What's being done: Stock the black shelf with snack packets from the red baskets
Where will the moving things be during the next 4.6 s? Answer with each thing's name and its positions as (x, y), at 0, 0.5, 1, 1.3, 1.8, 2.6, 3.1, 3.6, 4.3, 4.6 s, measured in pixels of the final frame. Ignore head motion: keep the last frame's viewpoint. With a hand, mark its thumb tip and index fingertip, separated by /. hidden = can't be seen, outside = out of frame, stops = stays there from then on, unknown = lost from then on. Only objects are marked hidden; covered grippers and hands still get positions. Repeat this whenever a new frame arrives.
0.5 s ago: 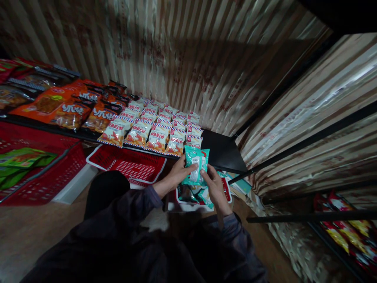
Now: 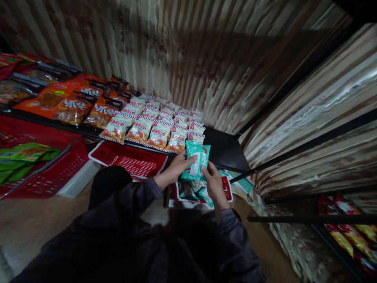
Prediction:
teal snack packet: (196, 160) (194, 166) (198, 167) (199, 167) (194, 166) (192, 166) (191, 164) (194, 162) (193, 170) (188, 174)
left hand: (200, 158)/(197, 154) (197, 152)/(194, 156) (199, 155)/(196, 156) (199, 156)/(196, 158) (195, 169)/(192, 164) (188, 166)/(187, 161) (189, 165)/(183, 166) (190, 166)/(191, 168) (188, 158)/(184, 160) (188, 157)/(184, 159)
right hand: (201, 167)/(200, 160) (202, 168)/(199, 162) (204, 172)/(204, 164) (206, 173)/(207, 165) (199, 171)/(200, 165) (194, 173)/(196, 166) (195, 171)/(199, 163) (191, 178)/(198, 165) (198, 178)/(197, 175) (193, 184)/(194, 180)

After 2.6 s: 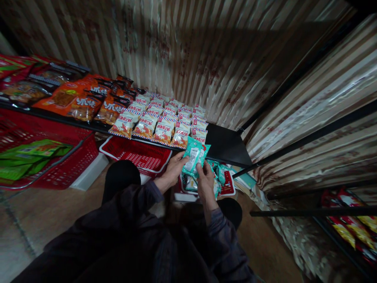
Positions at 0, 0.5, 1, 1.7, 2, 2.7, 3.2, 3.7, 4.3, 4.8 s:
teal snack packet: (196, 157) (194, 155) (198, 153) (197, 162) (191, 165) (188, 166) (199, 165) (194, 156) stops
left hand: (192, 157)/(191, 153) (193, 156)/(187, 158) (193, 157)/(195, 159) (192, 149)/(188, 152) (192, 149)/(187, 151) (194, 148)/(187, 151) (195, 162)/(194, 164) (191, 161)/(189, 161) (194, 163)/(191, 163) (193, 163)/(188, 160)
right hand: (197, 164)/(199, 158) (198, 162)/(201, 156) (195, 168)/(201, 156) (201, 169)/(200, 167) (197, 175)/(197, 171) (203, 169)/(199, 165) (212, 158)/(212, 161) (205, 162)/(203, 162) (200, 168)/(201, 169) (201, 171)/(201, 169)

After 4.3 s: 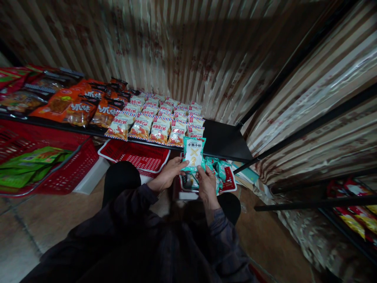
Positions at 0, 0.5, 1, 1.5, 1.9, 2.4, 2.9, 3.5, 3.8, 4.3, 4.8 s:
teal snack packet: (193, 154) (193, 155) (190, 156) (185, 158) (188, 172) (188, 173) (185, 161) (191, 162) (190, 163) (189, 164) (196, 165)
left hand: (190, 161)/(188, 161) (190, 161)/(185, 158) (185, 154)/(190, 153) (180, 146)/(185, 147) (190, 159)/(193, 160) (188, 158)/(187, 158) (180, 146)/(179, 148) (181, 149)/(180, 151) (184, 152)/(180, 155) (182, 150)/(180, 153) (185, 153)/(183, 155)
right hand: (197, 166)/(199, 167) (198, 168)/(198, 166) (191, 176)/(186, 167) (184, 183)/(178, 173) (204, 158)/(201, 161) (200, 161)/(199, 160) (195, 169)/(195, 168) (202, 171)/(204, 175) (203, 171)/(204, 175) (192, 179)/(189, 173) (211, 170)/(211, 170)

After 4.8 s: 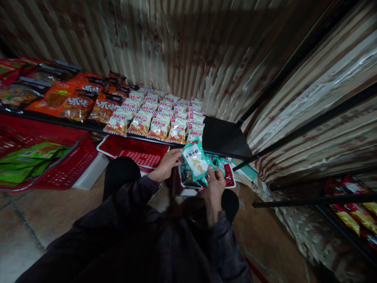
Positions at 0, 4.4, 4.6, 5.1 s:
teal snack packet: (196, 162) (207, 113) stops

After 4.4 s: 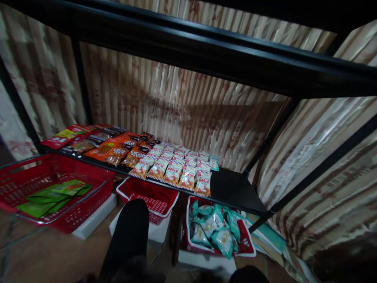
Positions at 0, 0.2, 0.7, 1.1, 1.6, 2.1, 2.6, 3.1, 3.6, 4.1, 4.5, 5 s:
teal snack packet: (214, 220) (214, 220) (214, 220) (215, 220) (218, 216) (215, 201) (205, 202) (202, 196) (203, 205) (197, 206) (195, 209) (202, 209)

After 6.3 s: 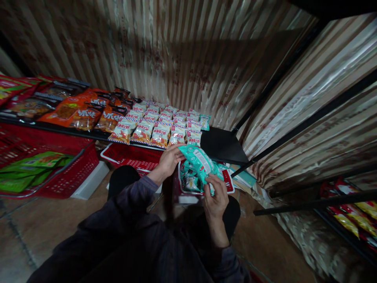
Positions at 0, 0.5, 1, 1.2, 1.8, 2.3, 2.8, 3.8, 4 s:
teal snack packet: (199, 160) (193, 165) (192, 165) (191, 166) (189, 168) (189, 167) (188, 169) (195, 169) (192, 170)
left hand: (184, 148)/(184, 147) (184, 148)/(181, 151) (181, 150)/(178, 152) (181, 152)/(178, 153) (179, 151)/(177, 153) (178, 151)/(177, 153) (179, 152)/(176, 155) (186, 154)/(182, 155) (187, 154)/(182, 155)
right hand: (208, 184)/(204, 180) (198, 189)/(194, 183) (202, 180)/(203, 179) (204, 179)/(204, 183) (202, 180)/(204, 184) (204, 181)/(208, 177) (192, 188)/(193, 175) (200, 179)/(200, 183) (195, 181)/(196, 184)

